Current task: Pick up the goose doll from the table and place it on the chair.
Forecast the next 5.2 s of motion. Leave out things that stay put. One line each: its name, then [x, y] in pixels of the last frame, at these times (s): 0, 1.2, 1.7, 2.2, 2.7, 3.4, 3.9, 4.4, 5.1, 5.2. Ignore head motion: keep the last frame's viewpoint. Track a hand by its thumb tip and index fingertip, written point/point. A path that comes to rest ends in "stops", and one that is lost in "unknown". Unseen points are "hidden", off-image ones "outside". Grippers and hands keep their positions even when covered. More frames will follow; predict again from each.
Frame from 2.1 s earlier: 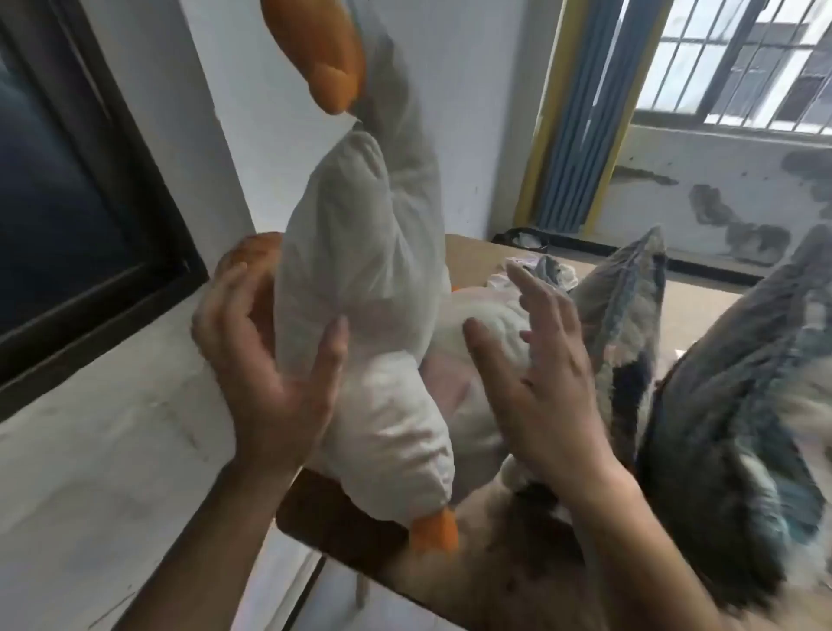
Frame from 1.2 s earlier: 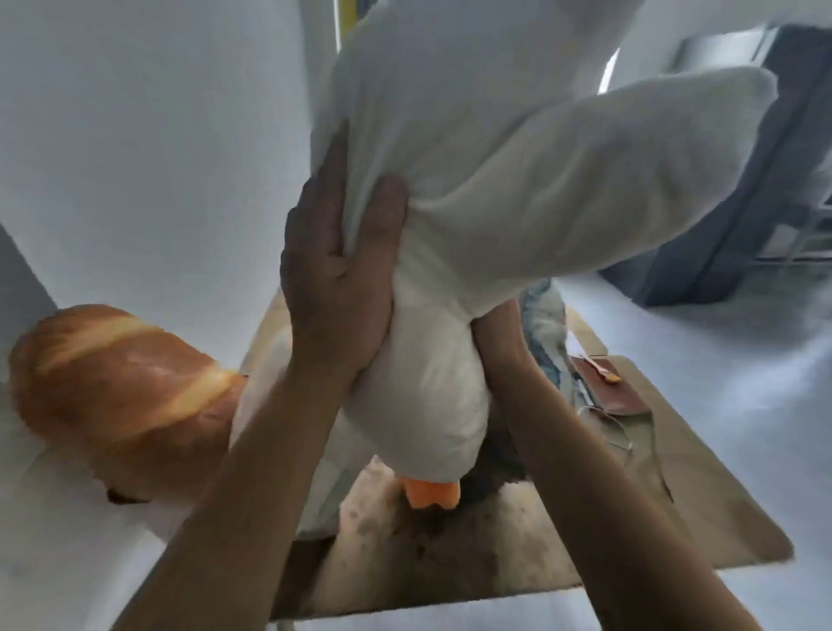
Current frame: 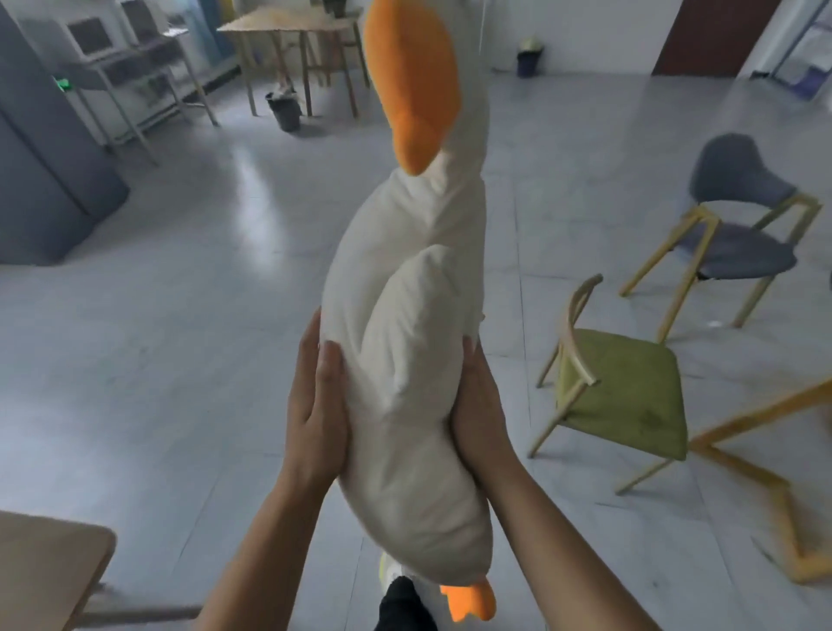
white plush goose doll: [410, 332] [634, 84] [763, 62] [793, 131] [744, 196] [747, 186] [740, 192] [731, 204] [742, 184] [742, 185]
left hand: [326, 343]/[331, 304] [620, 63]/[613, 60] [756, 35]/[751, 60] [756, 138]/[746, 150] [724, 194]/[708, 194] [738, 184]/[755, 178] [738, 181]/[747, 177] [737, 185]/[747, 181] [733, 165]/[743, 164] [733, 165]/[743, 164]
right hand: [466, 340]/[460, 313] [656, 90]/[666, 83] [760, 78]/[780, 80] [794, 132]/[821, 145] [729, 202]/[748, 217] [725, 203]/[742, 217] [743, 202]/[754, 214] [763, 211]/[776, 228] [726, 186]/[741, 193] [713, 199]/[728, 207]

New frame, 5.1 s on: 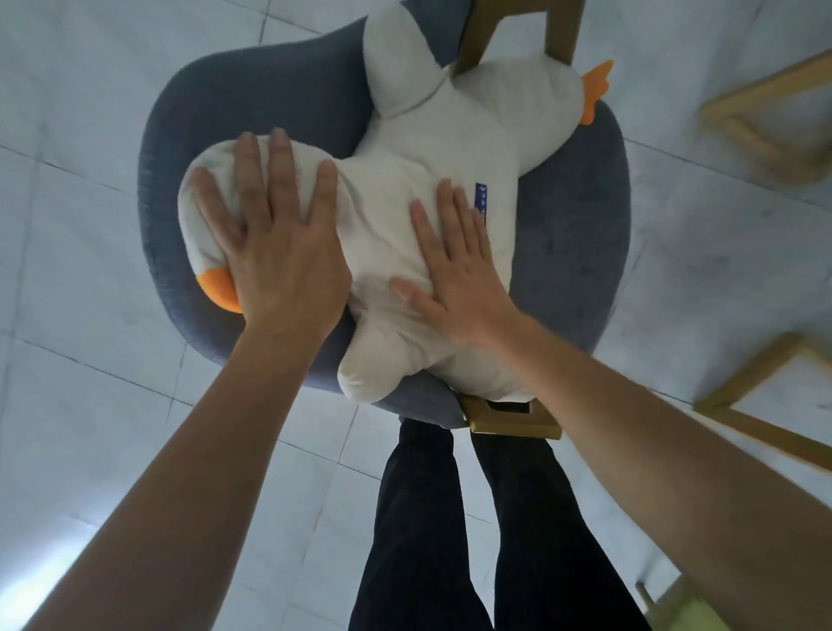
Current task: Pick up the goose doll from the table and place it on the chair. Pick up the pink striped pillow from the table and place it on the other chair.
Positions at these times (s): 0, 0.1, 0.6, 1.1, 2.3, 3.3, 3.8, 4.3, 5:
white plush goose doll: [410, 215] [413, 216] [427, 228] [449, 229] stops
left hand: [322, 220]/[319, 162] [322, 222]/[318, 166] [387, 372]/[378, 333] [441, 465]/[394, 345] unknown
right hand: [397, 274]/[420, 205] [434, 334]/[452, 269] [476, 369]/[506, 313] [809, 506]/[799, 395] outside outside outside outside outside

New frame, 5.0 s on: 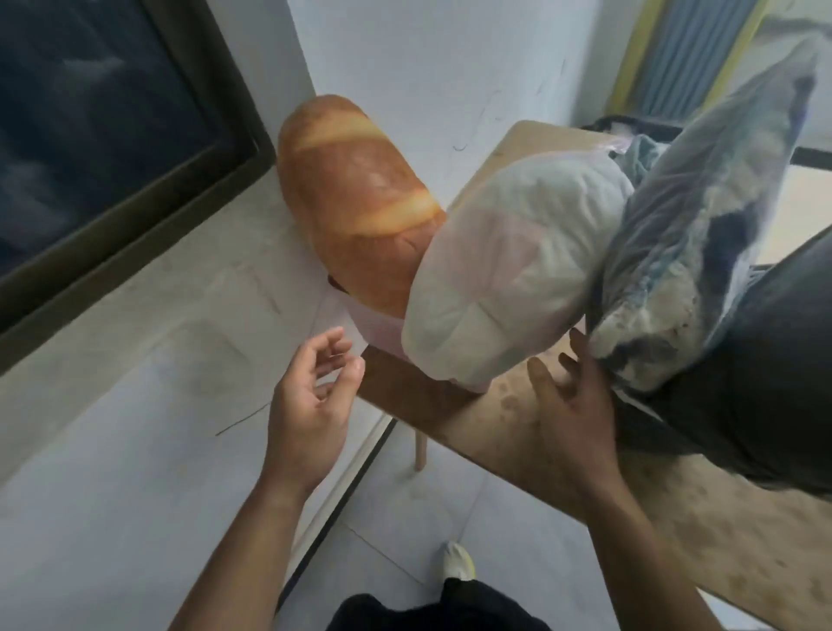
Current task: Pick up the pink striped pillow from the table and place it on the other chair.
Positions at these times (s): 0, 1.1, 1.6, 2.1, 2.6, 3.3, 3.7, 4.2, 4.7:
left hand: [354, 357]/[348, 329] [345, 538]/[609, 389] unknown
right hand: [536, 366]/[553, 344] outside unknown

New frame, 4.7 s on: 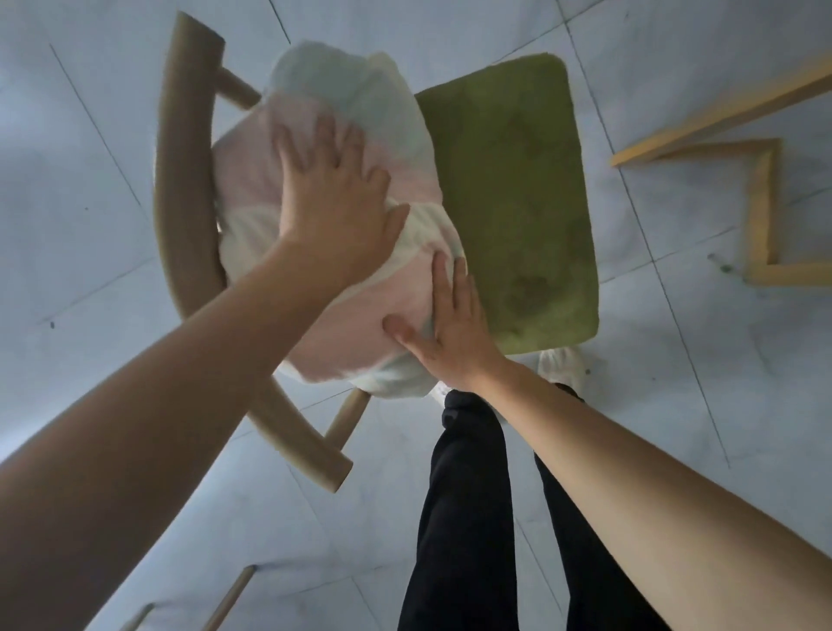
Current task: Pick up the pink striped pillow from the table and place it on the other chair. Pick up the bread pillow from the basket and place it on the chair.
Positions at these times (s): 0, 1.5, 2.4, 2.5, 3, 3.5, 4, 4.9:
pink and white striped pillow: [345, 228] [340, 223] [364, 211] stops
left hand: [399, 201]/[364, 163] [379, 309]/[364, 258] unknown
right hand: [386, 316]/[443, 248] [416, 353]/[450, 302] unknown

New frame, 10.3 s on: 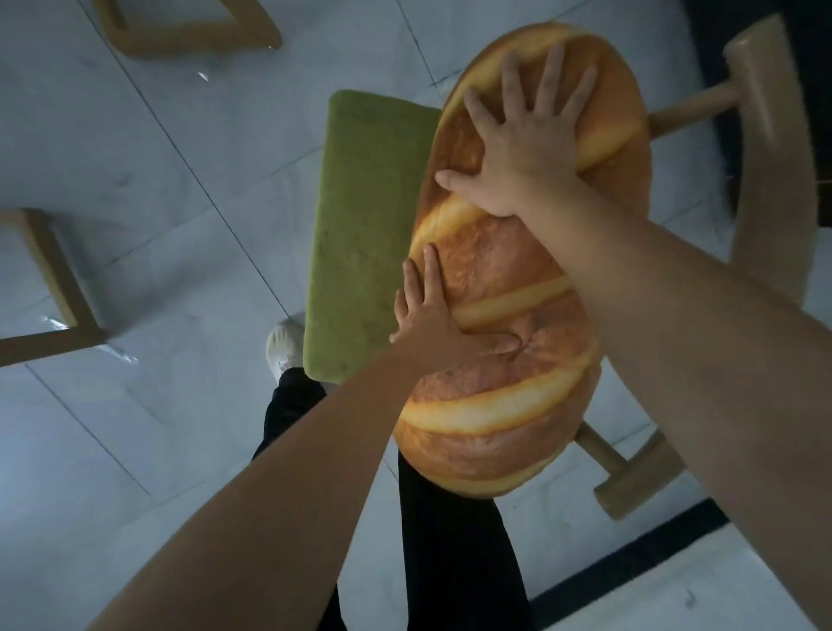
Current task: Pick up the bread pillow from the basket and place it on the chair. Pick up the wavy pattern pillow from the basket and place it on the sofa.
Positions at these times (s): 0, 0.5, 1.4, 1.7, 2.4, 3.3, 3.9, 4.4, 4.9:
bread loaf pillow: [520, 267] [533, 253] [524, 320] [475, 348] [475, 348] hidden hidden hidden hidden
left hand: [516, 344]/[431, 242] [515, 344]/[436, 272] [252, 427]/[255, 349] unknown
right hand: [435, 177]/[472, 88] [487, 250]/[505, 189] [520, 393]/[548, 298] unknown

